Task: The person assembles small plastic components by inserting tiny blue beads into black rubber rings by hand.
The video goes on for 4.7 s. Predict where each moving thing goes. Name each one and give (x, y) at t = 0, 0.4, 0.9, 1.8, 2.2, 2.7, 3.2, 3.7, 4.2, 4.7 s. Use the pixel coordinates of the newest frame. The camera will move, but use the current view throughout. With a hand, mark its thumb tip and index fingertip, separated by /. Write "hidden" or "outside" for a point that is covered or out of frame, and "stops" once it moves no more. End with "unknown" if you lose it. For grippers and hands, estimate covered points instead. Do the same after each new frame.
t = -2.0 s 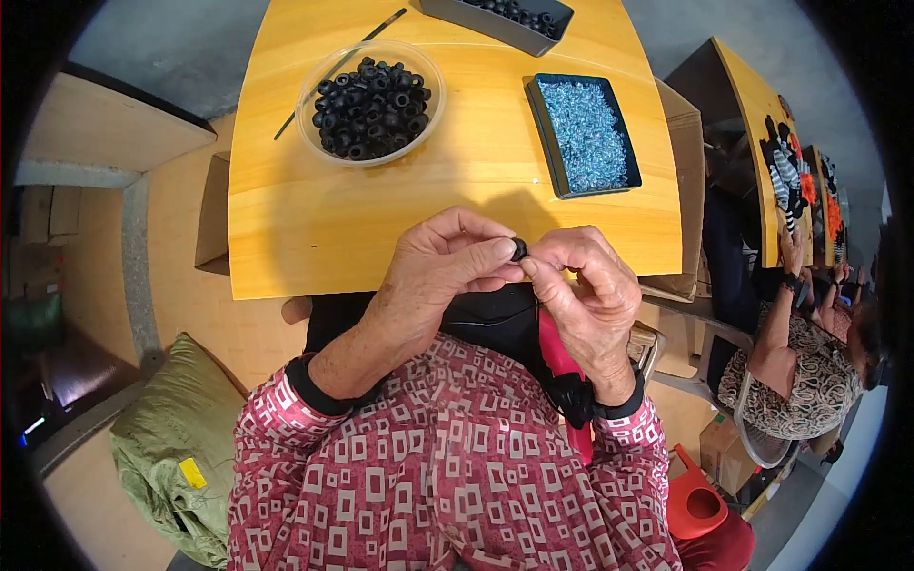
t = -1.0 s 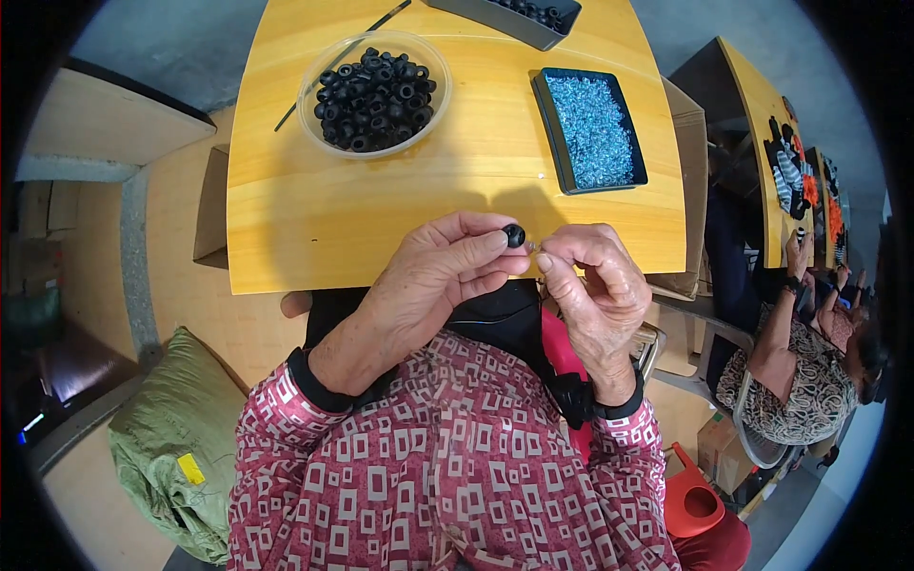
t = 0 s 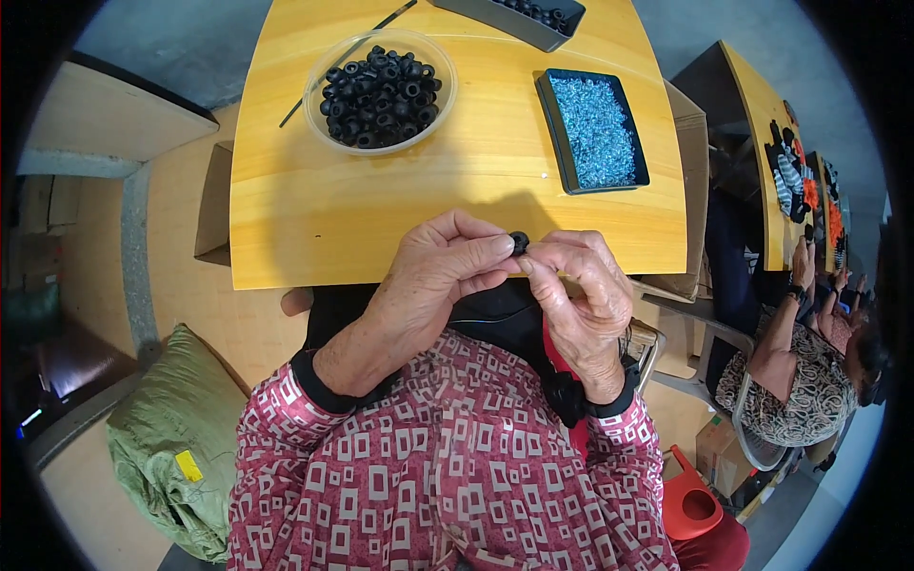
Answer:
black rubber ring: (518, 243) (516, 242) (513, 248) (516, 260) (511, 258) (494, 248) (464, 222) (497, 199) (456, 219) (435, 227)
left hand: (498, 238)/(497, 236) (496, 240)/(505, 232) (497, 241)/(502, 241) (495, 247)/(508, 240) (486, 250)/(496, 243) (476, 245)/(491, 242) (446, 226)/(461, 210) (444, 221)/(466, 212) (444, 231)/(455, 192) (423, 239)/(441, 209)
right hand: (534, 265)/(539, 254) (528, 262)/(537, 250) (529, 261)/(533, 249) (522, 284)/(527, 246) (509, 278)/(514, 243) (498, 267)/(500, 231) (470, 246)/(462, 205) (495, 217)/(482, 181) (466, 240)/(448, 197) (478, 119)/(479, 97)

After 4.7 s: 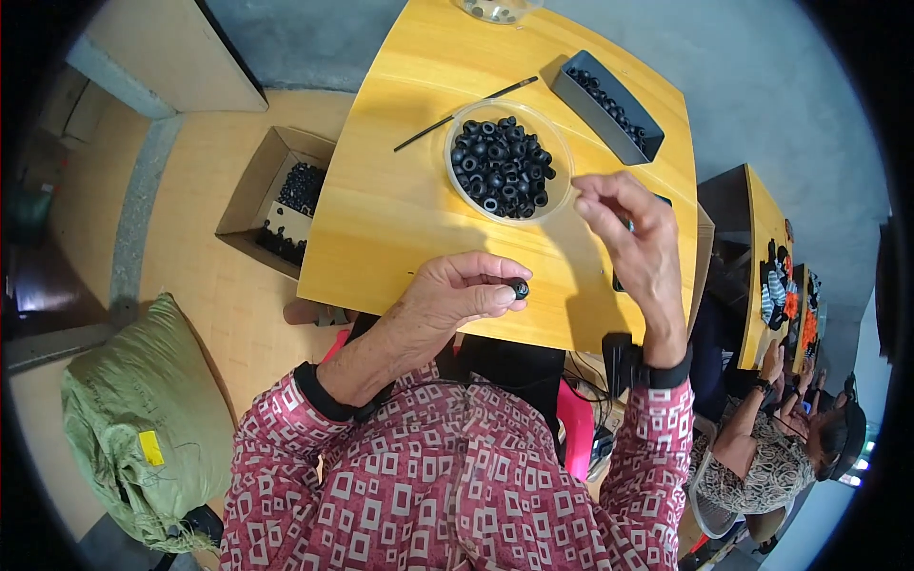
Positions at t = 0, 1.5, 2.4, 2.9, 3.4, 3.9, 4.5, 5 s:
black rubber ring: (517, 288) (568, 323) (566, 330) (565, 329) (563, 327) (555, 332) (561, 337) (563, 335)
small black plastic plug: hidden (590, 326) (583, 333) (582, 330) (573, 336) (565, 342) (574, 341) (578, 336)
left hand: (509, 296)/(521, 274) (558, 326)/(567, 309) (555, 334)/(563, 317) (556, 332)/(564, 318) (552, 331)/(559, 317) (551, 337)/(559, 321) (553, 346)/(560, 326) (557, 345)/(563, 325)
right hand: (578, 213)/(579, 194) (593, 340)/(601, 319) (584, 347)/(589, 328) (583, 340)/(589, 325) (575, 342)/(580, 322) (568, 354)/(573, 336) (566, 358)/(575, 337) (578, 351)/(583, 333)

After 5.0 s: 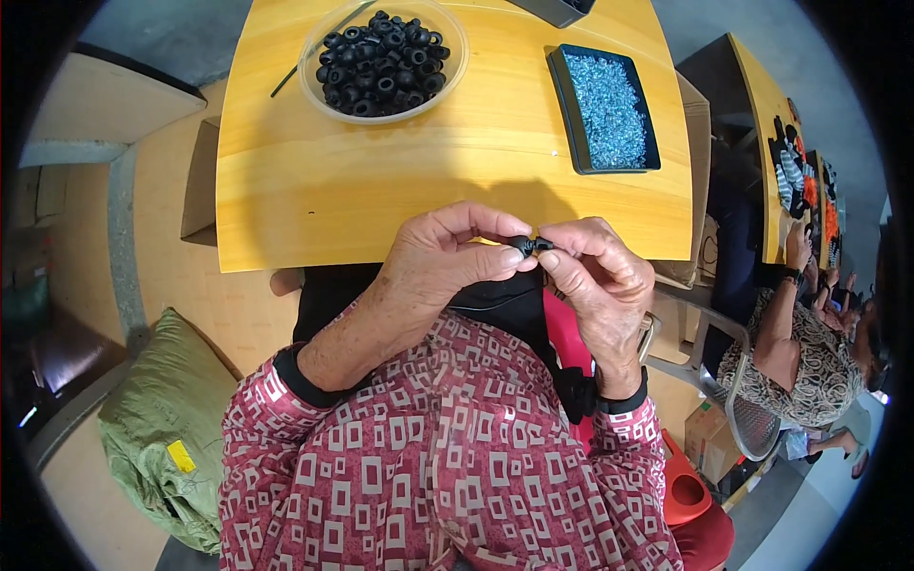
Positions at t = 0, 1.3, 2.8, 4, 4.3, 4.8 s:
black rubber ring: (521, 246) (509, 259) (511, 300) (534, 271) (534, 270) (532, 264)
small black plastic plug: (543, 244) hidden hidden (550, 264) (548, 263) (542, 260)
left hand: (514, 260)/(520, 233) (500, 268)/(508, 232) (500, 301)/(512, 221) (524, 284)/(531, 258) (523, 283)/(531, 258) (524, 272)/(525, 252)
right hand: (546, 263)/(547, 239) (527, 275)/(529, 250) (515, 320)/(518, 296) (553, 279)/(556, 260) (553, 275)/(555, 258) (536, 287)/(550, 248)

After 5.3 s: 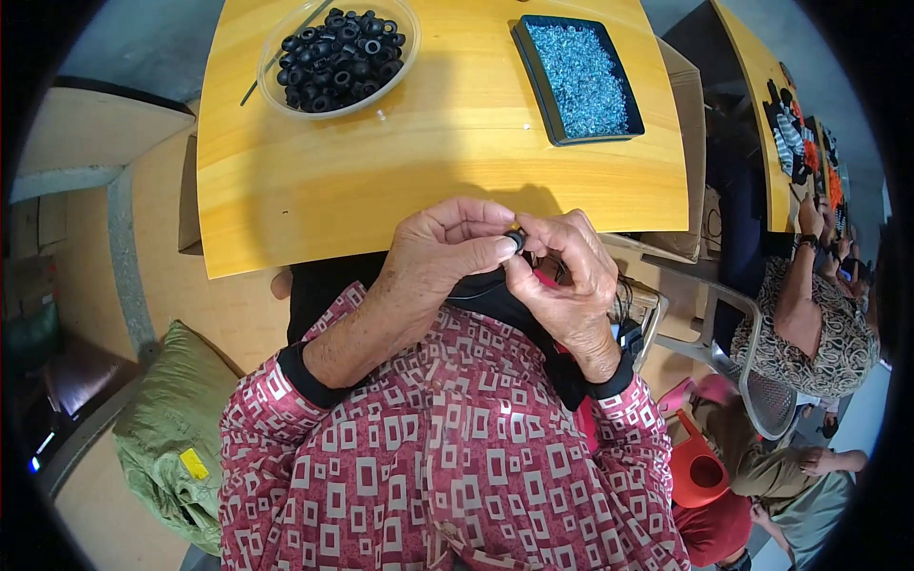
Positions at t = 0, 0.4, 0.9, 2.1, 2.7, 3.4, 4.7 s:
left hand: (505, 246)/(506, 218) (508, 238)/(506, 197) (508, 245)/(493, 177) (504, 258)/(493, 189) (505, 181)/(542, 194) (488, 181)/(517, 225) (467, 262)/(473, 247)
right hand: (516, 255)/(528, 224) (512, 255)/(522, 216) (514, 257)/(533, 221) (512, 261)/(529, 235) (481, 265)/(490, 241) (468, 270)/(475, 251) (482, 276)/(494, 248)

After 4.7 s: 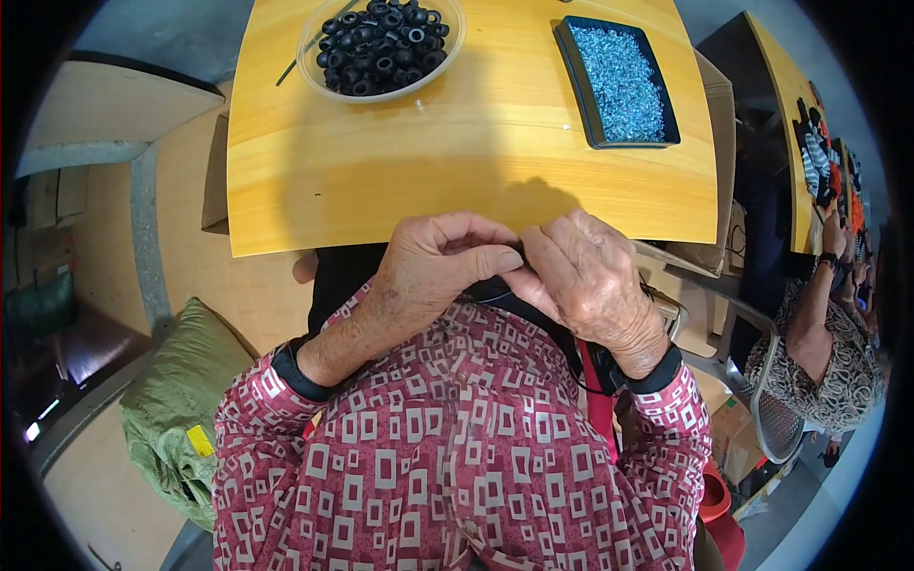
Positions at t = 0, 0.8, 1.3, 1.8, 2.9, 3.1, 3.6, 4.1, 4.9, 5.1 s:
black rubber ring: hidden (515, 255) (534, 238) (552, 221) (195, 148) hidden hidden hidden hidden hidden
left hand: (510, 255)/(516, 241) (499, 193)/(538, 191) (518, 172)/(560, 208) (498, 189)/(526, 190) (193, 151)/(200, 136) (204, 153)/(209, 147) (290, 93)/(290, 68) (364, 93)/(377, 60) (369, 75)/(377, 52) (391, 88)/(408, 69)
right hand: (523, 270)/(538, 244) (516, 262)/(538, 255) (488, 263)/(504, 250) (540, 222)/(562, 211) (525, 197)/(522, 176) (517, 194)/(507, 168) (488, 232)/(496, 208) (761, 288)/(621, 319) (649, 286)/(541, 277) (548, 241)/(515, 201)

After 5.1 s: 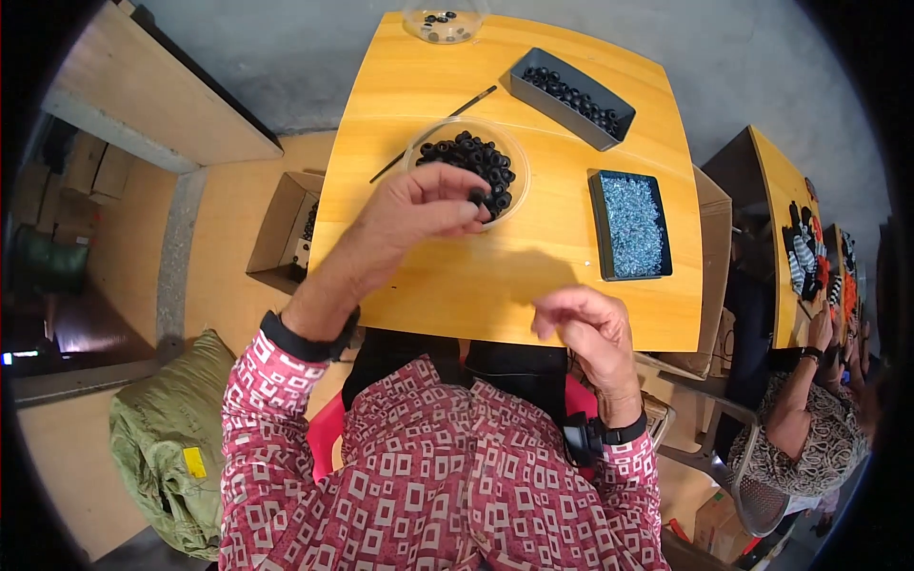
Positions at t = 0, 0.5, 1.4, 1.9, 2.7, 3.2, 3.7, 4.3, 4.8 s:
black rubber ring: (477, 197) (476, 233) (474, 292) (475, 287) (475, 262) (485, 278) (499, 282) (525, 291) (529, 293)
small black plastic plug: hidden hidden hidden hidden (514, 265) (518, 276) (529, 286) (540, 298) (550, 304)
left hand: (473, 213)/(484, 199) (492, 298)/(506, 290) (461, 287)/(474, 283) (465, 286)/(477, 279) (468, 269)/(475, 247) (479, 280)/(488, 261) (486, 285)/(494, 269) (509, 289)/(520, 278) (512, 291)/(526, 281)
right hand: (564, 336)/(544, 308) (504, 318)/(506, 290) (504, 179)/(506, 169) (508, 185)/(503, 177) (525, 271)/(519, 251) (532, 283)/(533, 269) unknown

